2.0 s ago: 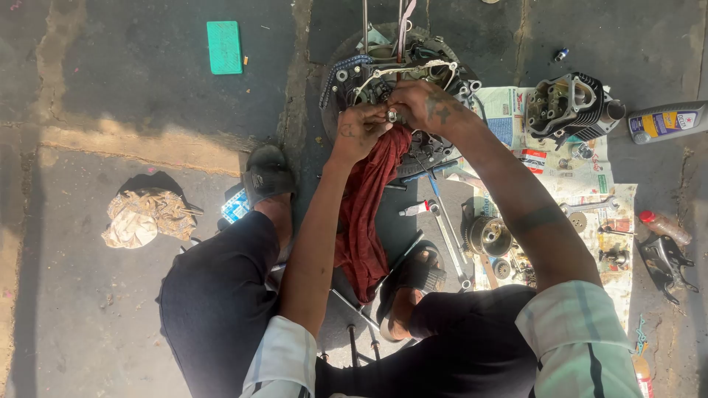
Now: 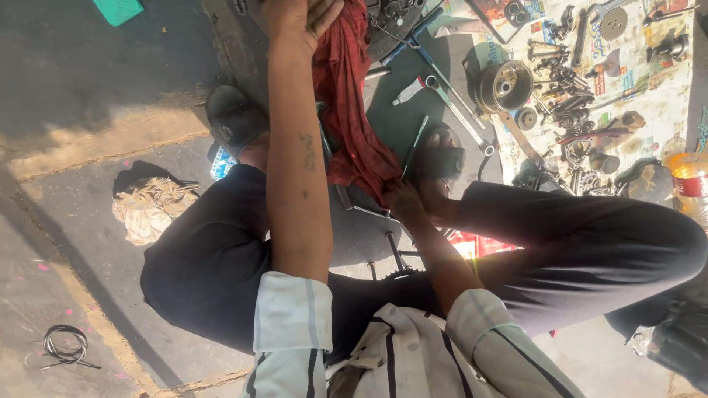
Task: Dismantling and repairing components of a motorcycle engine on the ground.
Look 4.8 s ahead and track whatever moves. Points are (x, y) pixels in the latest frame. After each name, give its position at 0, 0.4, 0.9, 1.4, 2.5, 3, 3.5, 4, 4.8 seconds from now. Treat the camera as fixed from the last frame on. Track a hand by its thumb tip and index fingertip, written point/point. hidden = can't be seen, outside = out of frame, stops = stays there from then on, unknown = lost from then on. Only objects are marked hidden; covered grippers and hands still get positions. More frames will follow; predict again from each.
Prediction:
T-handle socket wrench: (371, 212) (371, 212) (381, 218) (422, 156) outside outside outside outside outside
right hand: (393, 187)/(392, 184) (388, 180)/(384, 174) (400, 183)/(393, 178) (429, 144)/(417, 123) (416, 27)/outside (416, 33)/outside (418, 33)/outside (419, 34)/outside (421, 23)/outside

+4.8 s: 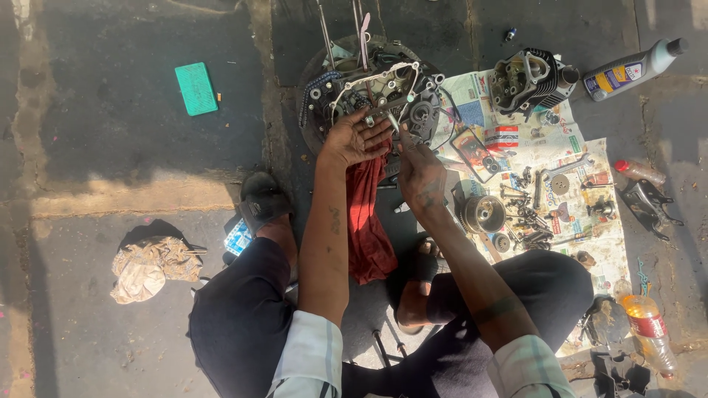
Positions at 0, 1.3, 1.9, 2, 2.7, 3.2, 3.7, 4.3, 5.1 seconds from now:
red cloth rag: (368, 223) (368, 223) (368, 223) (368, 223) (368, 223) (368, 223) (368, 223) (354, 195) (360, 163)
T-handle socket wrench: (394, 122) (401, 78) (406, 71) (402, 79) (401, 71) (403, 67) (441, 75) (325, 262) (341, 275)
round metal flywheel rotor: (485, 213) (485, 213) (485, 213) (485, 213) (485, 213) (485, 213) (485, 213) (485, 213) (538, 139)
left hand: (365, 107)/(380, 118) (368, 105)/(385, 112) (369, 106)/(383, 110) (369, 105)/(385, 111) (372, 104)/(390, 111) (367, 104)/(389, 109) (365, 107)/(391, 115) (355, 130)/(340, 140) (426, 181)/(413, 178)
right hand: (406, 149)/(401, 126) (408, 110)/(395, 86) (409, 108)/(399, 82) (411, 111)/(400, 86) (406, 90)/(398, 78) (407, 84)/(397, 67) (425, 102)/(424, 90) (341, 247)/(347, 254) (494, 202)/(502, 194)

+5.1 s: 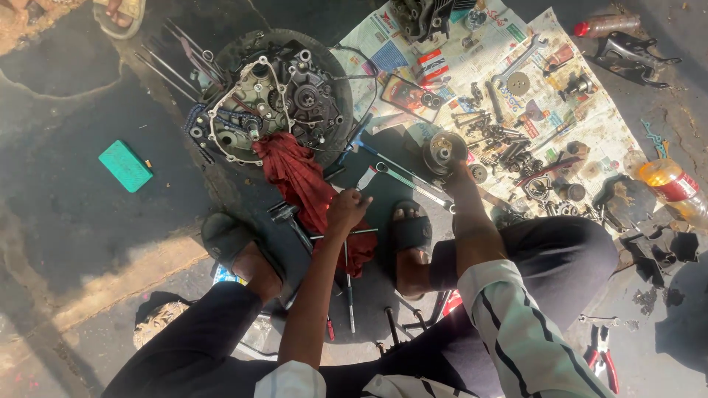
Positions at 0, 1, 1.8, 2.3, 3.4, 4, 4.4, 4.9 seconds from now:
red cloth rag: (310, 193) (310, 193) (312, 212) (340, 288) stops
round metal flywheel rotor: (445, 151) outside outside outside (290, 280) (244, 244) (246, 253) (253, 255)
left hand: (371, 199)/(358, 198) (320, 319)/(294, 309) (326, 353)/(299, 332) (311, 278)/(279, 257) (264, 205)/(240, 170) (278, 135)/(267, 111) (278, 142)/(267, 116) (276, 149)/(268, 127)
right hand: (453, 194)/(461, 181) (335, 288)/(330, 280) (320, 269)/(330, 263) (342, 238)/(305, 250) (293, 213)/(282, 210) (290, 175)/(292, 159) stops

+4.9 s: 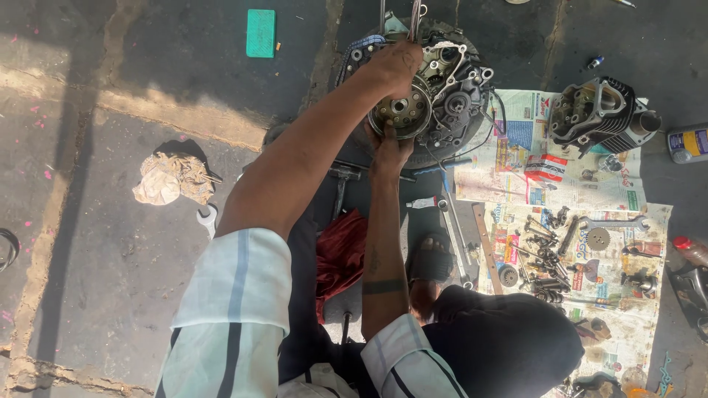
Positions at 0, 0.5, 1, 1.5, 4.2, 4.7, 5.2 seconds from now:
timing chain: (361, 44) (361, 44) (361, 44) (361, 44) hidden (400, 39) (396, 35)
left hand: (399, 92)/(407, 70) (398, 86)/(410, 65) (405, 80)/(412, 65) (414, 72)/(415, 68) unknown
right hand: (388, 122)/(401, 110) (388, 120)/(409, 109) (388, 125)/(410, 113) (390, 124)/(411, 116) (367, 125)/(435, 88) (370, 128)/(427, 88) (364, 131)/(426, 89)

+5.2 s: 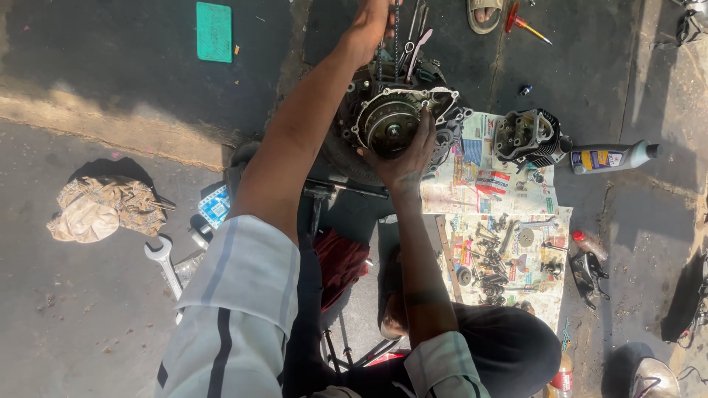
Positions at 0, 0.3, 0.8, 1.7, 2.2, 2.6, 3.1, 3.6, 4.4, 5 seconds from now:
round metal flywheel rotor: (392, 127) (396, 130) (390, 127) (395, 132) (394, 142) (397, 140) (399, 141) (395, 141) (395, 138) (402, 143)
timing chain: (388, 46) (395, 50) (394, 48) (393, 48) (385, 52) (388, 59) (390, 57) (384, 58) (387, 57) (381, 70)
left hand: outside/(395, 13) outside/(400, 19) outside/(394, 13) outside/(395, 22) outside/(398, 25) (384, 6)/(398, 28) (382, 4)/(397, 30) (371, 6)/(387, 12) (374, 3)/(395, 33) (385, 31)/(385, 43)
right hand: (358, 152)/(428, 112) (369, 142)/(422, 112) (365, 148)/(415, 109) (367, 146)/(419, 119) (366, 151)/(440, 125) (372, 160)/(436, 126) (375, 137)/(436, 144) (386, 142)/(426, 160) (367, 158)/(427, 114) (366, 161)/(428, 145)

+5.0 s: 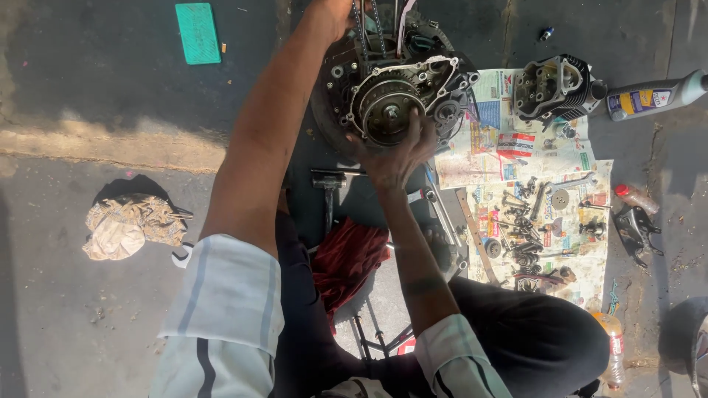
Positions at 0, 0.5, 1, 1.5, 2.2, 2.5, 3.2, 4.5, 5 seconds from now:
round metal flywheel rotor: (391, 112) (399, 113) (399, 113) (399, 113) (399, 113) (399, 113) (385, 105) (319, 158) (319, 158)
metal hammer: (329, 189) (343, 195) (393, 184) (396, 174) (377, 199) (322, 254) stops
timing chain: (367, 28) (372, 37) (372, 25) (374, 22) (377, 27) (335, 16) (354, 11) (270, 82) hidden
left hand: outside outside/(368, 3) outside outside outside outside outside (321, 249)/(314, 242) (301, 270)/(299, 249)
right hand: (351, 135)/(415, 112) (337, 208)/(347, 206) (376, 188)/(368, 188) (380, 177)/(377, 175) (359, 196)/(366, 195) (347, 204)/(373, 187) (347, 123)/(415, 93) (314, 251)/(315, 256) (504, 225)/(516, 209)

